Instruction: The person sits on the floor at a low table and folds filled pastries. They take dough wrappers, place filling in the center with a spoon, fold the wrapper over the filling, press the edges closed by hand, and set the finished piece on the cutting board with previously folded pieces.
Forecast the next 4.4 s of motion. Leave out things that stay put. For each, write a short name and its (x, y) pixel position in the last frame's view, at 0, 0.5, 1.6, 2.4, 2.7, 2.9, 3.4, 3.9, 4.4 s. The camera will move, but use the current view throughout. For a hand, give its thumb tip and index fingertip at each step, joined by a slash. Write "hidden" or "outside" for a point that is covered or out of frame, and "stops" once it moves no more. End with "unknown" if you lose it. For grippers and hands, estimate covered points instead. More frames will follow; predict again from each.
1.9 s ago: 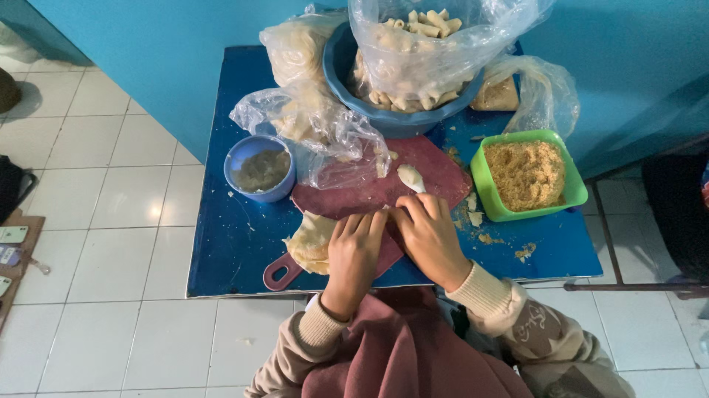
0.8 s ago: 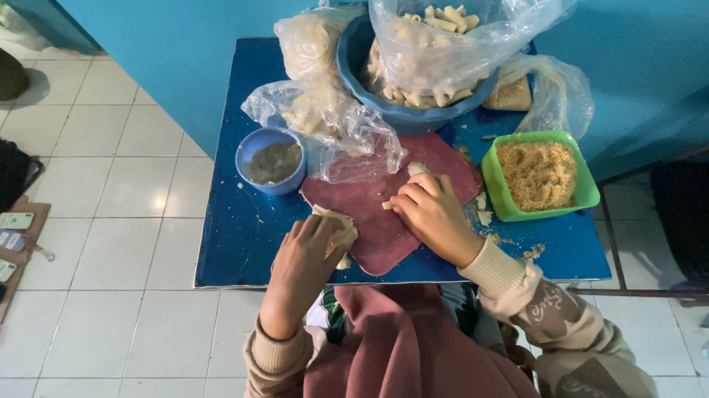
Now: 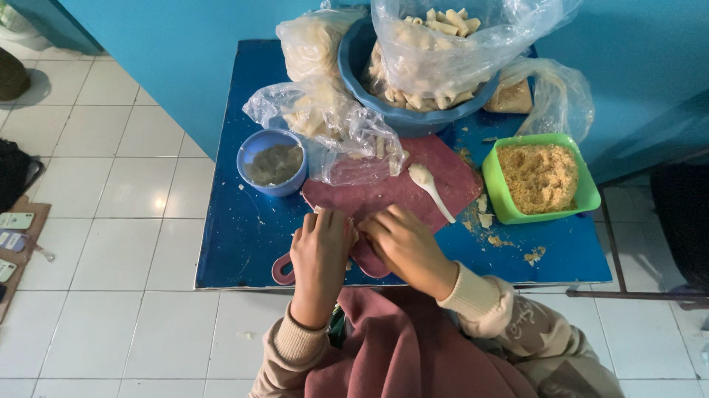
white plastic spoon: (429, 188) (429, 188) (421, 199) (411, 203) (443, 169) (433, 184) stops
thin dough wrapper: hidden (312, 216) (401, 229) stops
left hand: (350, 225)/(343, 225) (299, 209)/(294, 206) (391, 234)/(380, 218) (389, 235)/(382, 223) (390, 234)/(382, 224) (393, 232)/(383, 224) (396, 235)/(378, 221) (394, 238)/(376, 207) (394, 240)/(371, 208)
right hand: (373, 241)/(362, 226) (362, 259)/(349, 235) (440, 217)/(424, 201) (414, 220)/(416, 209) (447, 194)/(441, 181) (441, 220)/(429, 204) (514, 193)/(514, 184) (519, 183)/(522, 183) (401, 237)/(392, 220)

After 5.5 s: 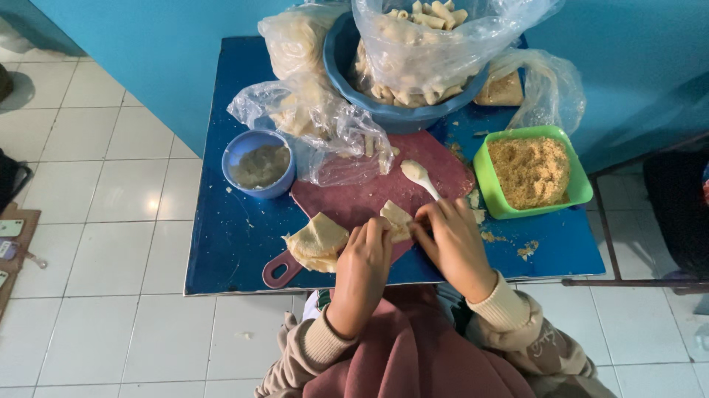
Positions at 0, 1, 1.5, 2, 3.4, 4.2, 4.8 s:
thin dough wrapper: (397, 222) (392, 216) (391, 219) (392, 216) (390, 213) (388, 211) (384, 208)
left hand: (387, 235)/(384, 227) (395, 231)/(387, 220) (387, 244)/(386, 231) (386, 226)/(382, 223) (386, 223)/(383, 216) (387, 222)/(385, 205) (376, 224)/(377, 204)
right hand: (413, 226)/(420, 218) (405, 230)/(401, 217) (406, 243)/(394, 224) (401, 228)/(400, 219) (406, 226)/(397, 210) (399, 225)/(396, 207) (400, 218)/(391, 201)

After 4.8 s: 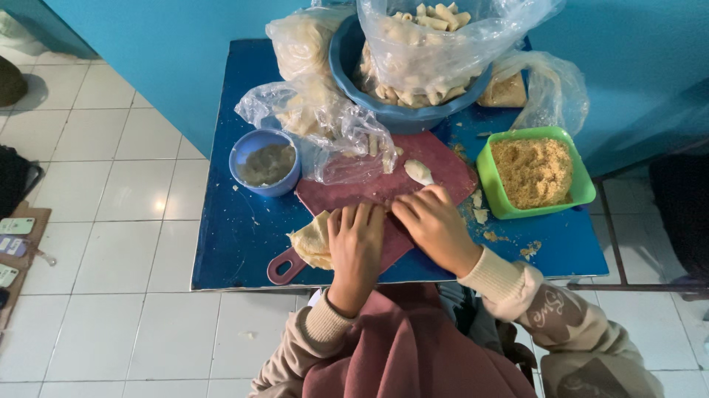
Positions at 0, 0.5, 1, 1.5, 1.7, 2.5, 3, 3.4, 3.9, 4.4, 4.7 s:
white plastic spoon: (425, 179) (425, 179) (425, 179) (425, 179) (425, 179) (425, 179) (425, 179) (425, 179) (424, 183) (407, 202) (406, 199)
thin dough wrapper: (388, 208) (384, 202) (387, 208) (375, 163) stops
thin dough wrapper: hidden hidden hidden hidden (334, 226) (333, 227) (314, 215) (336, 187) (396, 215) stops
left hand: (379, 224)/(381, 205) (342, 230)/(351, 203) (348, 246)/(347, 234) (346, 241)/(337, 233) (341, 242)/(336, 233) (340, 246)/(334, 224) (298, 212)/(296, 207) (333, 217)/(331, 202) (414, 243)/(409, 224) (401, 251)/(409, 225) (399, 248)/(405, 225)
right hand: (403, 218)/(395, 202) (390, 210)/(384, 195) (397, 215)/(389, 204) (383, 236)/(368, 221) (371, 255)/(351, 241) (367, 256)/(347, 240) (362, 257)/(340, 235) (382, 252)/(361, 238) (428, 193)/(428, 179) (420, 222)/(403, 203) (412, 218)/(400, 200)

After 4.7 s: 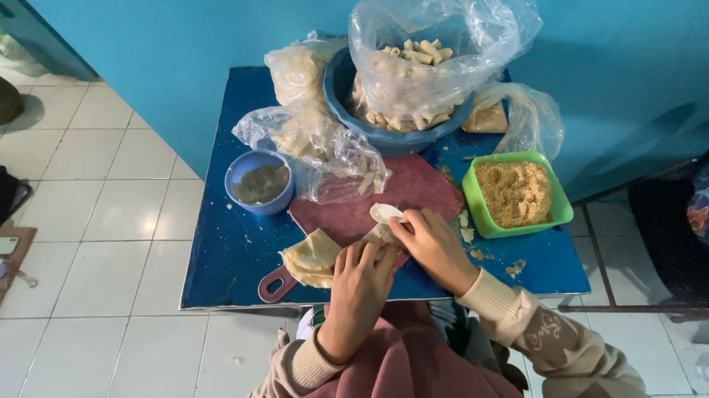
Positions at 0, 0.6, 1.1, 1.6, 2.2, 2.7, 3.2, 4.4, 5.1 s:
white plastic spoon: (395, 218) (400, 214) (400, 216) (423, 190) (416, 197) stops
left hand: (389, 268)/(395, 245) (392, 268)/(395, 244) (390, 269)/(394, 245) (392, 271)/(390, 235) (389, 272)/(384, 233) (379, 264)/(382, 234) (369, 257)/(371, 238) (348, 249)/(349, 234) (368, 248)/(347, 242)
right hand: (403, 237)/(391, 220) (421, 231)/(400, 215) (401, 231)/(397, 216) (425, 215)/(421, 206) (501, 176)/(490, 168) (489, 199)/(490, 188) (485, 193)/(487, 187) (495, 192)/(496, 189) (412, 223)/(413, 218)

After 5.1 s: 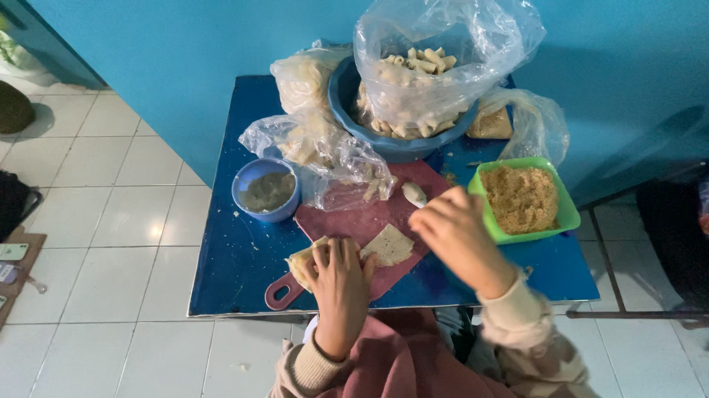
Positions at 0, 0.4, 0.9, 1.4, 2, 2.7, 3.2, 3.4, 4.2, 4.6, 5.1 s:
left hand: (373, 254)/(352, 248) (374, 255)/(360, 249) (374, 255)/(362, 253) (366, 256)/(355, 250) (379, 253)/(371, 248) (379, 251)/(369, 242) (388, 255)/(385, 242) (391, 255)/(385, 246) (384, 248)/(379, 244) (384, 246)/(382, 243) (383, 259)/(383, 250)
right hand: (418, 229)/(418, 224) (390, 257)/(383, 243) (399, 247)/(399, 240) (393, 254)/(391, 246) (403, 245)/(411, 239) (398, 253)/(397, 239) (403, 251)/(397, 237) (400, 256)/(396, 242) (395, 250)/(395, 243) (399, 250)/(398, 243) (400, 261)/(393, 244)

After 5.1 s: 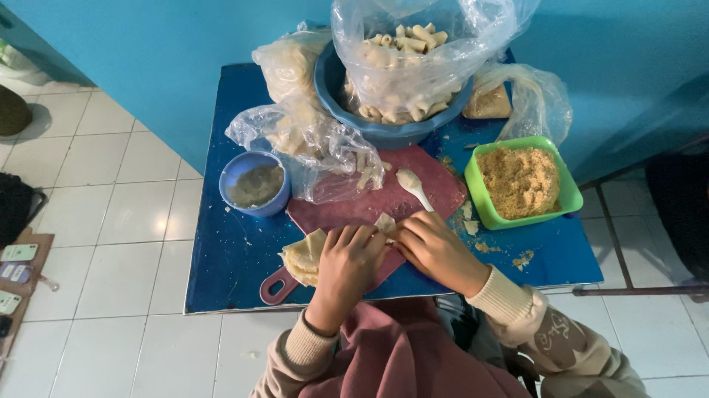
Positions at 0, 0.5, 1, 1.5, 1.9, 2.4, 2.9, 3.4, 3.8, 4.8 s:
thin dough wrapper: (385, 227) (386, 223) (384, 226) (383, 218) (384, 215) (385, 210) (390, 174) (397, 177) (399, 178) (389, 170)
left hand: (382, 248)/(381, 239) (382, 232)/(379, 229) (380, 236)/(376, 205) (375, 236)/(378, 214) (354, 236)/(354, 214) (323, 241)/(315, 230) (320, 239)/(316, 230) (350, 255)/(340, 244) (344, 262)/(341, 249) (323, 245)/(317, 244)
right hand: (400, 249)/(392, 232) (399, 234)/(397, 223) (399, 240)/(390, 224) (398, 229)/(391, 213) (397, 224)/(391, 211) (392, 215)/(390, 207) (392, 178)/(397, 173) (421, 190)/(414, 186) (403, 186)/(407, 174) (366, 241)/(354, 228)

